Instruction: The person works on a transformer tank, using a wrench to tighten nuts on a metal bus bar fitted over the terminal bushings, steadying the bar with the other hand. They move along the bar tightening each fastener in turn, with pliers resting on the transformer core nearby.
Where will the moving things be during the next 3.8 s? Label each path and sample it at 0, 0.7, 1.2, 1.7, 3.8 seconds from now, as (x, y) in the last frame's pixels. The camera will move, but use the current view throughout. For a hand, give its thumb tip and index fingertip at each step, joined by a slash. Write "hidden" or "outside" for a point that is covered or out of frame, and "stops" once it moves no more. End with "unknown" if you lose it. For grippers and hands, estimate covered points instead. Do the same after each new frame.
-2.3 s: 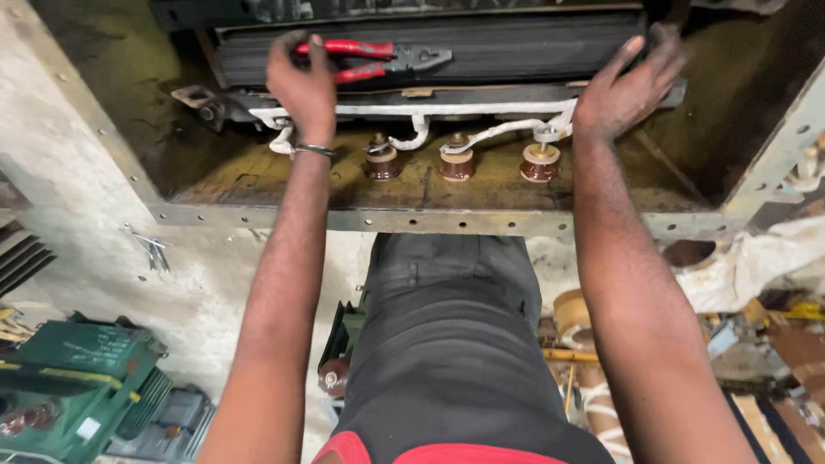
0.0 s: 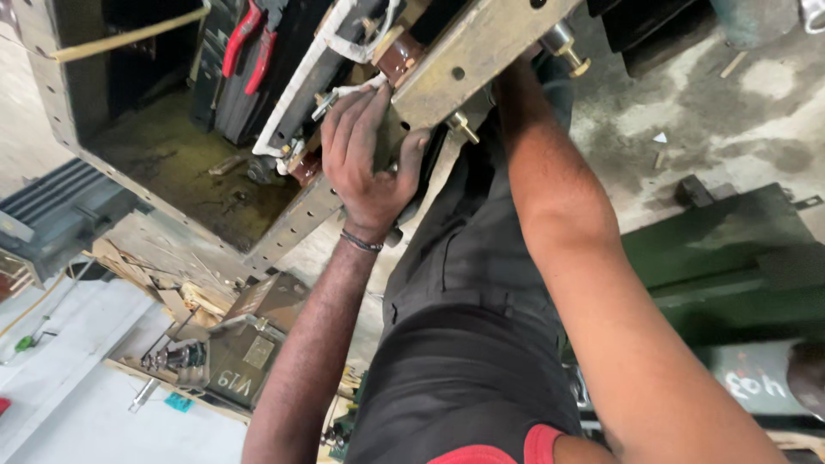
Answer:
flat metal washer: hidden hidden hidden (525, 148) outside
left hand: (427, 127)/(384, 87) (423, 125)/(380, 87) (415, 128)/(381, 86) (486, 141)/(488, 100) outside

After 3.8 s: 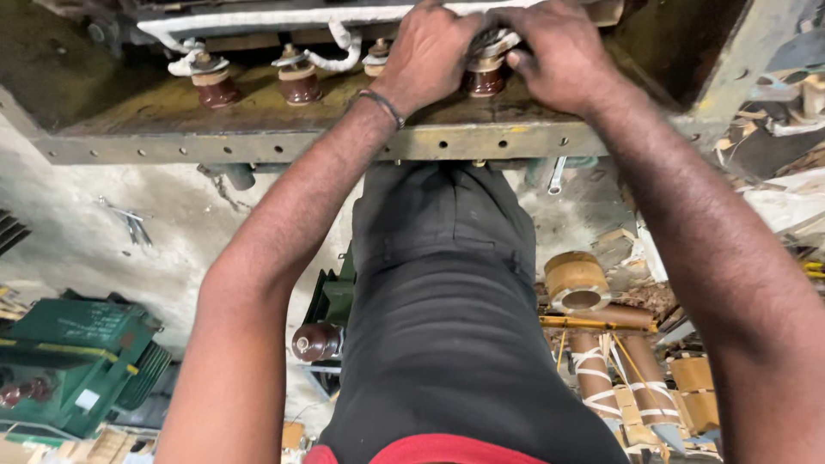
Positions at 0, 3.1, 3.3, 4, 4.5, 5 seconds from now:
left hand: (462, 48)/(484, 18) (397, 83)/(388, 85) (407, 144)/(397, 144) (476, 10)/outside (485, 27)/(485, 18) (498, 29)/(482, 14)

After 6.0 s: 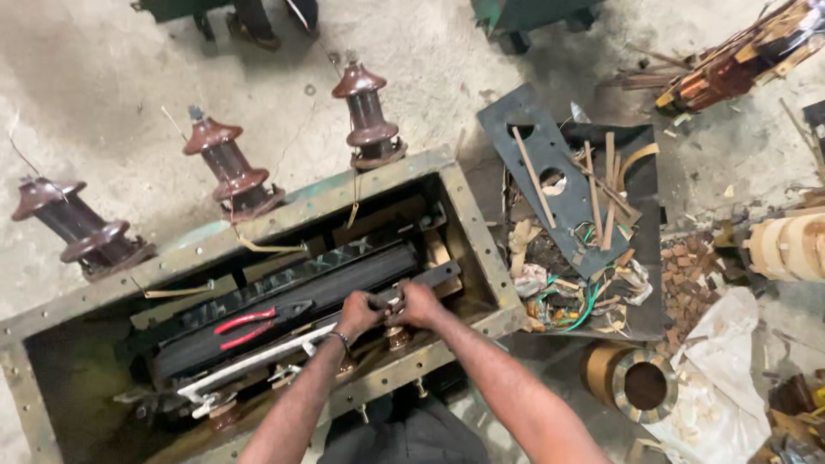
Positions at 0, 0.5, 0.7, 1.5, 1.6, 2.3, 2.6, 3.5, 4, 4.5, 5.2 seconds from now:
small brass nut: hidden hidden hidden hidden hidden (390, 307) (389, 311) (393, 314) (398, 320) (403, 324) (404, 327)
left hand: (394, 308)/(392, 301) (396, 300)/(394, 294) (398, 298)/(385, 295) (392, 299)/(383, 293) (394, 301)/(381, 296) (399, 304)/(386, 299) (397, 306)/(388, 301) (397, 308)/(392, 299) (395, 315)/(396, 313) (405, 323)/(397, 319) (404, 324)/(398, 321)
right hand: (380, 321)/(396, 293) (378, 315)/(394, 285) (379, 315)/(396, 287) (380, 316)/(393, 290) (381, 317)/(394, 292) (389, 321)/(406, 298) (395, 315)/(408, 301) (404, 316)/(415, 301) (411, 325)/(400, 313) (420, 321)/(408, 320) (418, 324)/(408, 321)

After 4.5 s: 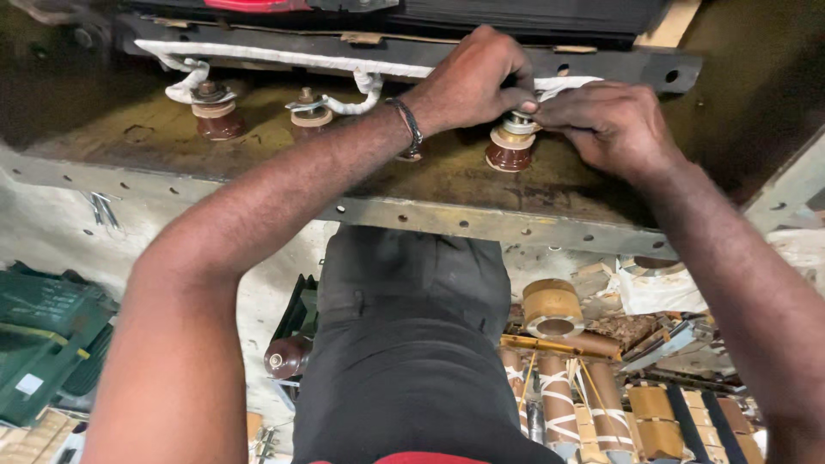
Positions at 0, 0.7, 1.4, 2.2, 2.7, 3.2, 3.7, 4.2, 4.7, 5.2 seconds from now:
silver ring wrench: hidden hidden hidden hidden hidden hidden hidden hidden (570, 210) (586, 178)
left hand: (530, 110)/(520, 94) (528, 111)/(520, 98) (516, 114)/(526, 109) (517, 114)/(528, 107) (518, 110)/(531, 107) (520, 116)/(529, 108) (519, 109)/(525, 98) (520, 108)/(494, 90) (538, 83)/(507, 62) (538, 61)/(528, 39)
right hand: (555, 125)/(542, 113) (554, 134)/(545, 123) (557, 139)/(542, 123) (553, 137)/(553, 114) (549, 140)/(560, 118) (551, 137)/(556, 114) (550, 138)/(554, 112) (592, 167)/(611, 135) (575, 210)/(598, 208) (589, 165)/(605, 163)

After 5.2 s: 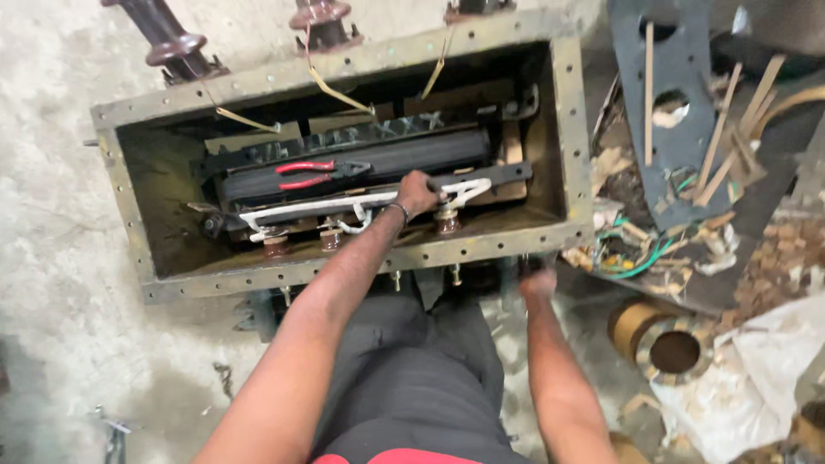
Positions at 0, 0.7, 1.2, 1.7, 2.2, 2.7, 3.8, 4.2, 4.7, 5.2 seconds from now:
silver ring wrench: (526, 264) (604, 277) (516, 192) (508, 178) (485, 177) (424, 174) (480, 162) (456, 164) (508, 159) (407, 201)
left hand: (454, 196)/(446, 189) (445, 188)/(442, 180) (445, 182)/(451, 166) (444, 200)/(456, 184) (455, 189)/(454, 179) (444, 179)/(447, 170) (456, 186)/(457, 172) (452, 177)/(452, 168) (451, 189)/(462, 172) (443, 191)/(449, 181)
right hand: (516, 248)/(528, 247) (603, 295)/(597, 292) (536, 205)/(541, 197) (495, 187)/(503, 178) (496, 176)/(514, 168) (422, 183)/(431, 168) (511, 124)/(516, 127) (471, 144)/(485, 135) (545, 119)/(550, 110) (378, 223)/(375, 211)

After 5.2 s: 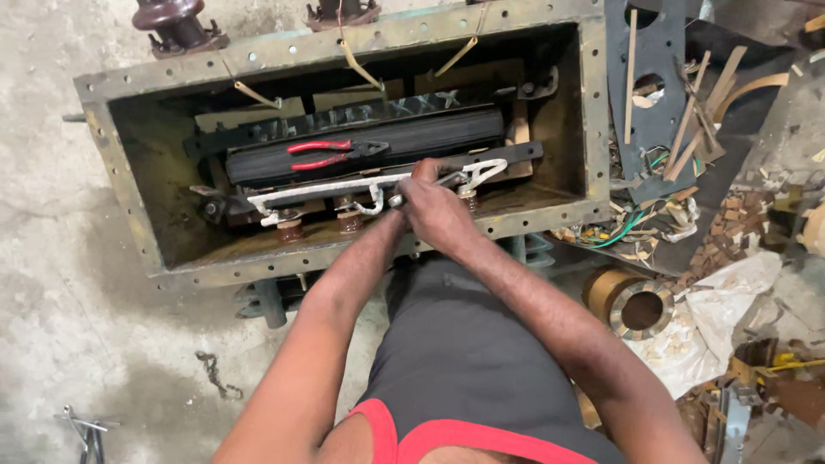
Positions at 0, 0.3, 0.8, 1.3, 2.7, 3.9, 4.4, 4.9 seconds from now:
silver ring wrench: (436, 184) (489, 149) (527, 133) (521, 142) (515, 140) (518, 140) (473, 146) (528, 142)
left hand: (457, 173)/(462, 163) (465, 161)/(467, 148) (470, 163)/(469, 162) (470, 165)/(469, 150) (468, 167)/(463, 156) (471, 164)/(470, 152) (462, 155)/(464, 152) (465, 162)/(467, 157)
right hand: (406, 206)/(404, 195) (513, 138)/(507, 130) (587, 91)/(570, 78) (589, 97)/(566, 94) (573, 86)/(559, 85) (581, 88)/(573, 82) (484, 133)/(485, 123) (598, 92)/(582, 89)

